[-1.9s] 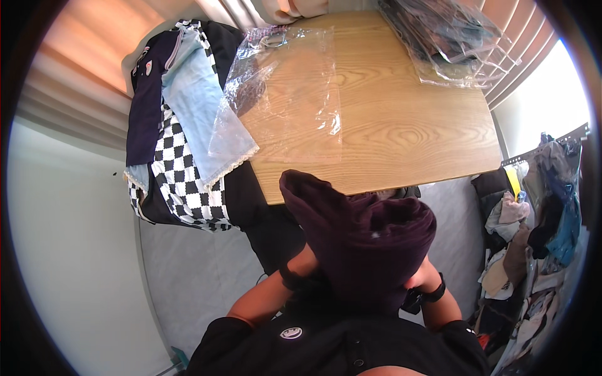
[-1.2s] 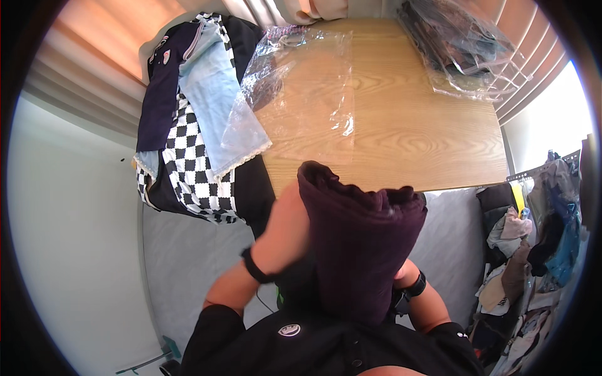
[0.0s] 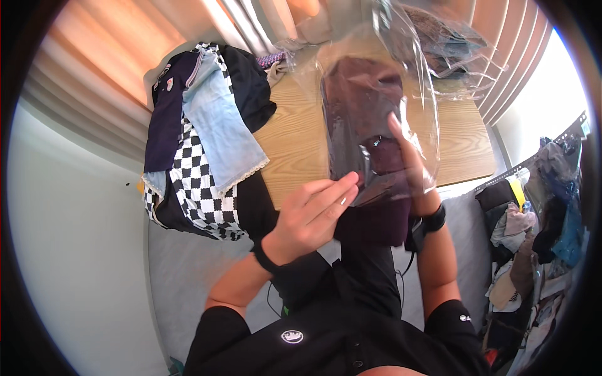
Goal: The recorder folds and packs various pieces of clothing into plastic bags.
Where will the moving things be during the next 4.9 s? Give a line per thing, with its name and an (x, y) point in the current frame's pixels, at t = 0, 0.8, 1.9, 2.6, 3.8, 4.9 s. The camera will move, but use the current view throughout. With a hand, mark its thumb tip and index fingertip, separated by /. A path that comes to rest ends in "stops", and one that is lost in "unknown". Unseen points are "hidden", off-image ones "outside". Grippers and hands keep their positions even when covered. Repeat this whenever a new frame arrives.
folded maroon garment: (367, 146) (337, 133) (347, 139) (323, 114) (432, 12) (404, 14)
clear plastic bag: (376, 108) (340, 122) (343, 129) (325, 126) (432, 15) (404, 17)
left hand: (336, 199)/(355, 185) (366, 205)/(358, 176) (333, 203)/(343, 179) (302, 207)/(303, 186) (322, 190)/(316, 176) (275, 182)/(274, 173)
right hand: (397, 123)/(375, 125) (383, 193)/(367, 145) (382, 188)/(360, 171) (346, 135)/(335, 132) (457, 17)/(455, 19) (475, 128)/(471, 112)

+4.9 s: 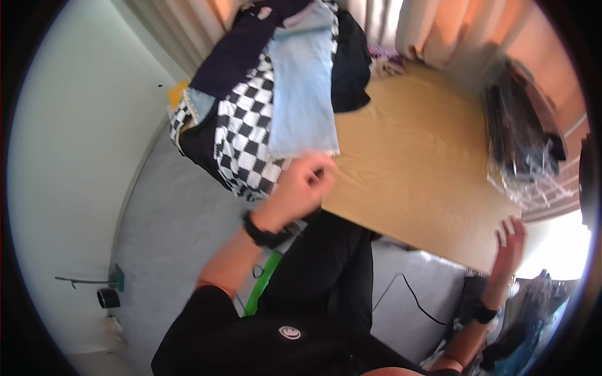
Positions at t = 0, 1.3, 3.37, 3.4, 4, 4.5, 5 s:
navy polo shirt with striped cuffs: (240, 45) (255, 21) (410, 185) (409, 183) (409, 183) (415, 183) (417, 190)
left hand: (331, 176)/(335, 168) (244, 75)/(243, 47) (323, 282)/(341, 278) (322, 272)/(341, 265) (370, 135)/(352, 109) (389, 120)/(390, 107) (394, 133)/(385, 125)
right hand: (514, 231)/(518, 215) (440, 223)/(442, 217) (393, 185)/(398, 152) (392, 188)/(398, 155) (448, 167)/(454, 168) (467, 173)/(463, 178) (465, 164)/(466, 170)

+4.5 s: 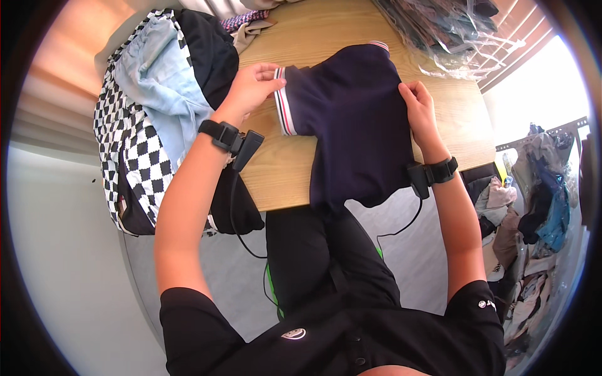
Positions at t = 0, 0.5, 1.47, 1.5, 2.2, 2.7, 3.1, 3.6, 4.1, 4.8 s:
navy polo shirt with striped cuffs: (356, 122) (357, 125) (340, 116) (342, 116) (339, 115) (337, 116) (348, 119) (344, 102) (344, 105) (346, 106)
left hand: (287, 81)/(283, 68) (297, 91)/(289, 87) (284, 81)/(271, 90) (283, 82)/(270, 92) (279, 80)/(276, 81) (306, 95)/(289, 102) (299, 81)/(281, 64) (286, 77)/(280, 54) (288, 70)/(287, 57) (316, 93)/(304, 101)
right hand: (402, 84)/(401, 90) (394, 76)/(400, 81) (333, 70)/(344, 67) (323, 89)/(337, 87) (326, 173)/(331, 175) (387, 178)/(394, 153) (380, 143)/(395, 117) (352, 179)/(355, 161) (350, 190)/(351, 176) (341, 193)/(335, 187)

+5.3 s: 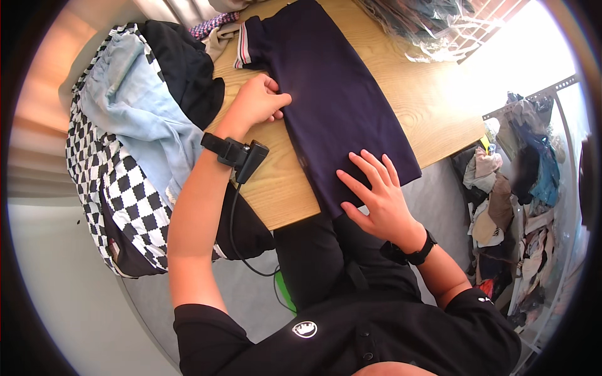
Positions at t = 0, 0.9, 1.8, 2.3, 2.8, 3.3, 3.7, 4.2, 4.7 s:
navy polo shirt with striped cuffs: (334, 105) (325, 102) (334, 102) (328, 110) (319, 110) (320, 116) stops
left hand: (292, 91)/(282, 93) (261, 55)/(252, 64) (280, 61)/(277, 47) (290, 81)/(278, 46) (293, 77)/(274, 50) (297, 73)/(281, 46) (302, 80)/(286, 52) unknown
right hand: (351, 203)/(347, 173) (322, 202)/(312, 171) (343, 174)/(333, 134) (282, 32)/(296, 28) (292, 12)/(294, 14) (310, 16)/(316, 14) (308, 27)/(309, 14) (280, 34)/(266, 21) (282, 39)/(283, 26)

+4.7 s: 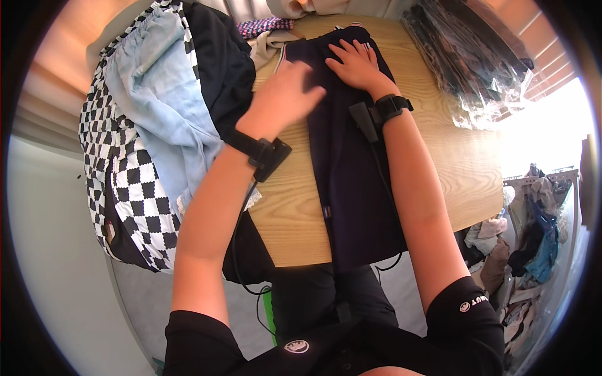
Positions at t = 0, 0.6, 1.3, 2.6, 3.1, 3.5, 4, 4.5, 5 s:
navy polo shirt with striped cuffs: (352, 150) (349, 148) (354, 151) (365, 149) (351, 139) (367, 177) (399, 257) (372, 157) (371, 145)
left hand: (325, 92)/(308, 71) (312, 61)/(310, 57) (338, 109)/(330, 81) (339, 164)/(330, 115) (313, 134)/(315, 104) (307, 274)/(333, 241) (327, 311)/(347, 318) (336, 118)/(335, 117) (329, 121)/(310, 95)
right hand: (331, 61)/(335, 45) (356, 44)/(353, 35) (359, 49)/(365, 49) (375, 47)/(385, 33) (392, 250)/(390, 211) (409, 249)/(404, 241) (436, 304)/(442, 298) (408, 119)/(409, 102) (402, 105)/(398, 88)

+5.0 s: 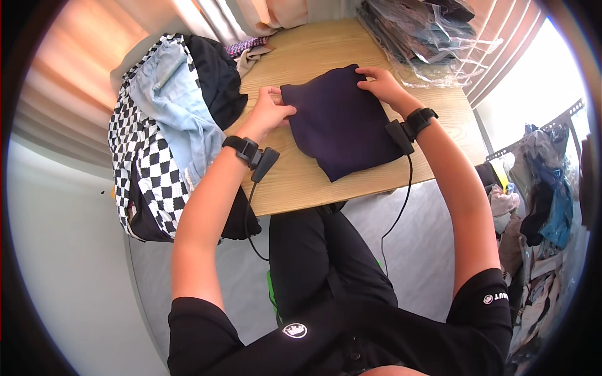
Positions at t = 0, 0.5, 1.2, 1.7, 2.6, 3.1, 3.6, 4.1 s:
left hand: (298, 105)/(284, 90) (315, 158)/(314, 150) (307, 164)/(308, 177) (322, 176)/(328, 169) (312, 181)/(313, 190) (295, 178)/(287, 164) (351, 187)/(343, 159) (351, 187)/(345, 158)
right hand: (362, 84)/(358, 72) (349, 158)/(344, 127) (347, 158)/(346, 133) (348, 156)/(346, 132) (346, 157)/(348, 131) (343, 155)/(342, 124) (305, 118)/(298, 95) (315, 101)/(313, 76)

